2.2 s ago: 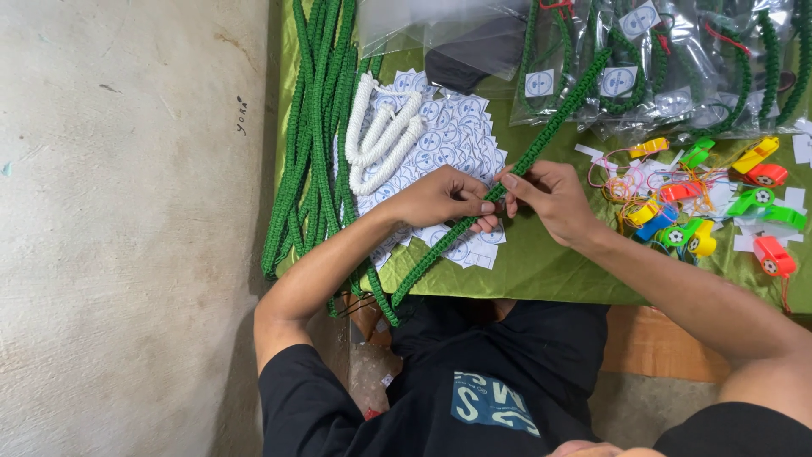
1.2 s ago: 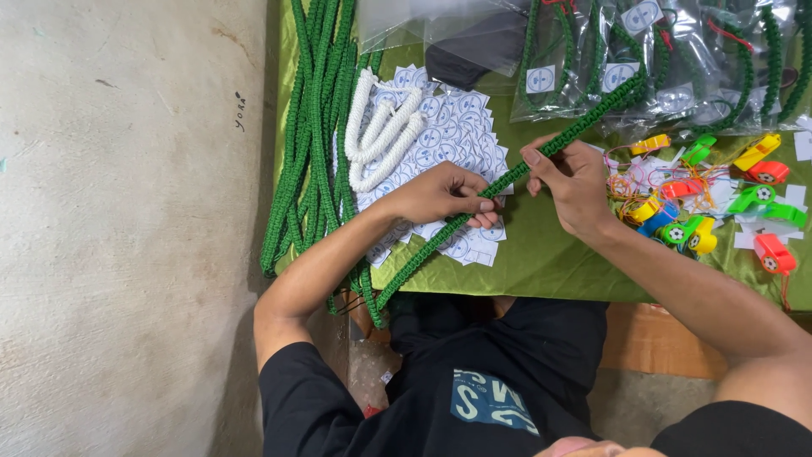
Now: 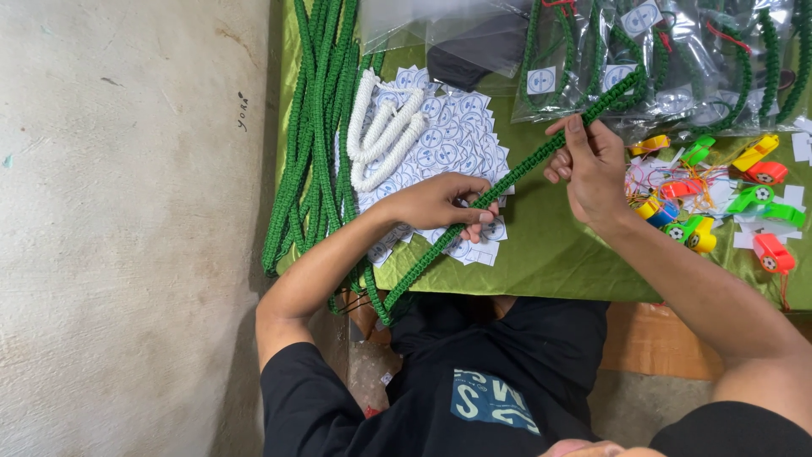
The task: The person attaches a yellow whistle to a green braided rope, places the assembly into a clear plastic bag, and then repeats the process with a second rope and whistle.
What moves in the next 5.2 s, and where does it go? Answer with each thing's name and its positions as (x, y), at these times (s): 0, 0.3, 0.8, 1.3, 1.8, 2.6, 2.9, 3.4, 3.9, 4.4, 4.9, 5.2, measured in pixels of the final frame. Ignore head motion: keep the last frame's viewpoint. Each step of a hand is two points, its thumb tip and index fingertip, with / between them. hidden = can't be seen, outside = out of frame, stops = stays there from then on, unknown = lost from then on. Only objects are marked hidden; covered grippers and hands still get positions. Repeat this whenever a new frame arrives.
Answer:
green braided rope: (500, 187) (485, 196) (486, 195) (457, 226) (454, 229) (448, 241) (438, 253) (416, 246) (413, 248) (417, 247) (421, 238) (423, 238)
yellow whistle with pink string: (648, 146) (648, 146) (648, 146) (648, 146) (648, 146) (648, 146) (648, 146) (648, 146) (649, 146) (608, 139) (503, 177) (497, 160)
left hand: (490, 215)/(488, 216) (491, 206)/(485, 219) (491, 204)/(487, 221) (491, 206)/(489, 222) (492, 207)/(487, 223) (492, 204)/(488, 222) (494, 202)/(490, 221) (487, 184)/(484, 210) (485, 183)/(476, 212) (488, 177)/(468, 207) (497, 180)/(501, 168) (481, 156)/(486, 164)
right hand: (573, 116)/(549, 132) (537, 139)/(520, 150) (551, 132)/(531, 147) (557, 132)/(534, 142) (546, 140)/(523, 151) (515, 163)/(511, 170) (498, 192)/(494, 193) (524, 170)/(515, 173) (679, 157)/(663, 131) (624, 156)/(619, 130) (519, 181)/(515, 176) (544, 153)/(520, 152)

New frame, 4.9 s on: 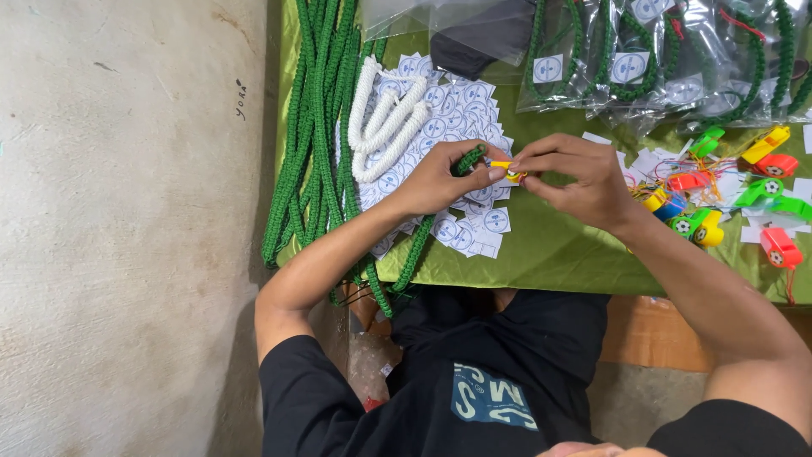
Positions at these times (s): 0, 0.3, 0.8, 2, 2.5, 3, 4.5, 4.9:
green braided rope: (422, 232) (424, 232) (428, 225) (426, 236) (424, 238) (422, 246) stops
yellow whistle with pink string: (506, 170) (499, 153) (481, 126) (513, 174) (550, 184) (550, 191) (483, 195) (522, 184)
left hand: (500, 173)/(503, 161) (483, 149)/(489, 157) (469, 131)/(475, 143) (494, 171)/(499, 156) (496, 167)/(502, 151) (503, 180)/(502, 173) (498, 200)/(497, 194) (490, 174)/(503, 167)
right hand: (522, 175)/(518, 169) (547, 145)/(522, 144) (798, 64)/(784, 84) (632, 87)/(626, 74) (525, 168)/(519, 172) (514, 183)/(514, 185) unknown

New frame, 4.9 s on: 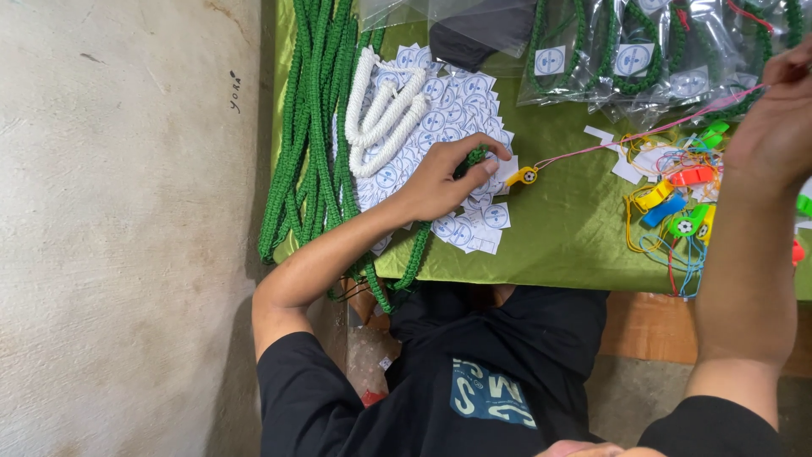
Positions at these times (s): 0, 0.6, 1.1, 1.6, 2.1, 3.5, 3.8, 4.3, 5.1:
left hand: (492, 165)/(505, 159) (493, 158)/(513, 146) (499, 169)/(516, 157) (502, 174)/(516, 163) (500, 169)/(519, 168) (489, 155)/(503, 161) (495, 158)/(512, 165) (501, 170)/(514, 177) (499, 171)/(509, 176)
right hand: outside (517, 158)/(516, 160) (519, 166)/(516, 158) (522, 171)/(527, 169) (518, 176)/(531, 168) (624, 99)/(656, 68) (526, 153)/(513, 120) (512, 164)/(510, 159) (622, 90)/(624, 86)

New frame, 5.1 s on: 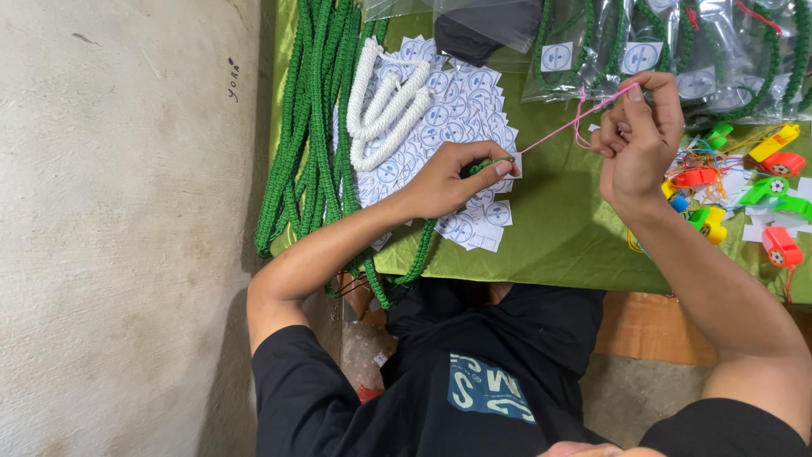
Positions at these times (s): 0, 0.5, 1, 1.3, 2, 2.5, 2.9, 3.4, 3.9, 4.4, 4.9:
yellow whistle with pink string: hidden (506, 175) (509, 193) (516, 189) (510, 150) (510, 165) (510, 176) (509, 190) (510, 184) (511, 180) (511, 175)
left hand: (505, 169)/(514, 175) (500, 164)/(508, 178) (503, 170)/(513, 191) (496, 165)/(507, 185) (501, 158)/(513, 159) (507, 175)/(512, 179) (509, 186)/(512, 191) (510, 172)/(521, 165) (504, 175)/(515, 169) (502, 166)/(509, 158) (505, 168)/(512, 159)
right hand: (631, 90)/(633, 85) (579, 119)/(586, 88) (524, 166)/(513, 166) (525, 162)/(512, 161) (540, 157)/(528, 157) (529, 164)/(515, 159) (522, 173)/(517, 172) (530, 167)/(529, 170) (525, 175)/(524, 176) (523, 173)/(515, 176) (525, 164)/(522, 159)

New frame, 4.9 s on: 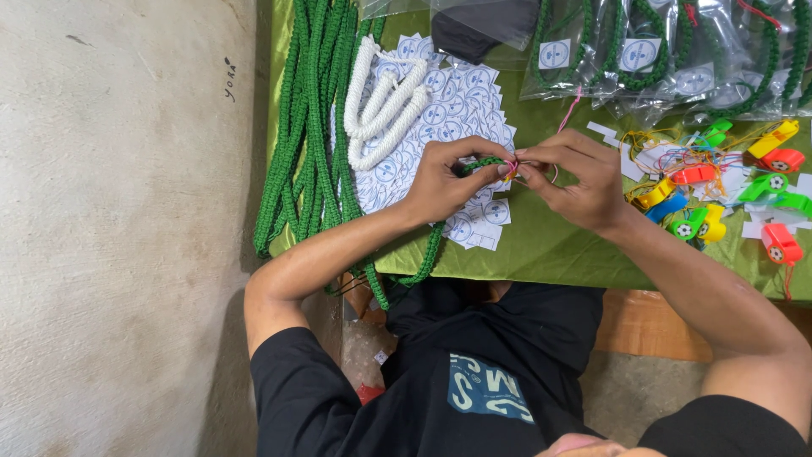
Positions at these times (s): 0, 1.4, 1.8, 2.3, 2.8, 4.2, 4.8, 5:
green braided rope: (435, 237) (434, 236) (455, 108) (404, 55) (400, 71) (449, 136) (448, 154) (448, 159)
yellow whistle with pink string: (510, 174) (523, 172) (636, 106) (546, 177) (513, 230) (548, 217) (532, 221) (524, 224)
left hand: (504, 167)/(510, 158) (504, 183)/(521, 150) (461, 121)/(474, 90) (397, 66)/(406, 43) (381, 81)/(399, 103) (383, 75)/(410, 81) (418, 90)/(412, 88) (418, 89)/(410, 77)
right hand: (523, 163)/(520, 158) (592, 119)/(593, 118) (725, 84)/(720, 73) (596, 139)/(596, 138) (500, 206)/(489, 188) (531, 192)/(511, 189) (506, 200)/(499, 195) (503, 203)/(491, 186)

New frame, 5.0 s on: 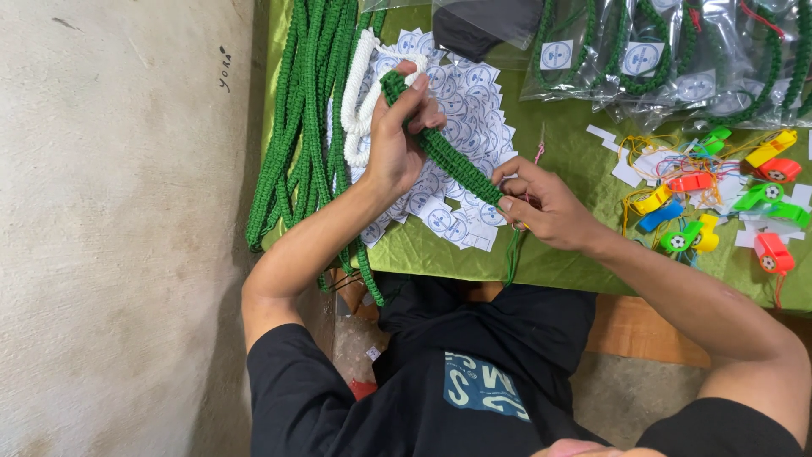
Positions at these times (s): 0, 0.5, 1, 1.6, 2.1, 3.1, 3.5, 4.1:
green braided rope: (450, 159) (457, 128) (494, 119) (512, 123) (522, 113) (506, 115) stops
yellow whistle with pink string: (524, 226) hidden hidden hidden hidden hidden hidden (574, 177)
clear plastic bag: hidden hidden hidden hidden outside (475, 36) (492, 139) (502, 149)
left hand: (422, 86)/(414, 74) (410, 71)/(430, 84) (459, 94)/(455, 79) (462, 106)/(458, 85) (422, 11)/outside (474, 110)/(468, 95) (510, 195)/(508, 185) (445, 189)/(447, 181)
right hand: (504, 204)/(492, 187) (517, 176)/(516, 168) (555, 147)/(558, 126) (555, 144)/(564, 130) (543, 142)/(550, 119) (527, 151)/(521, 105) (546, 144)/(511, 116) (559, 114)/(556, 112)

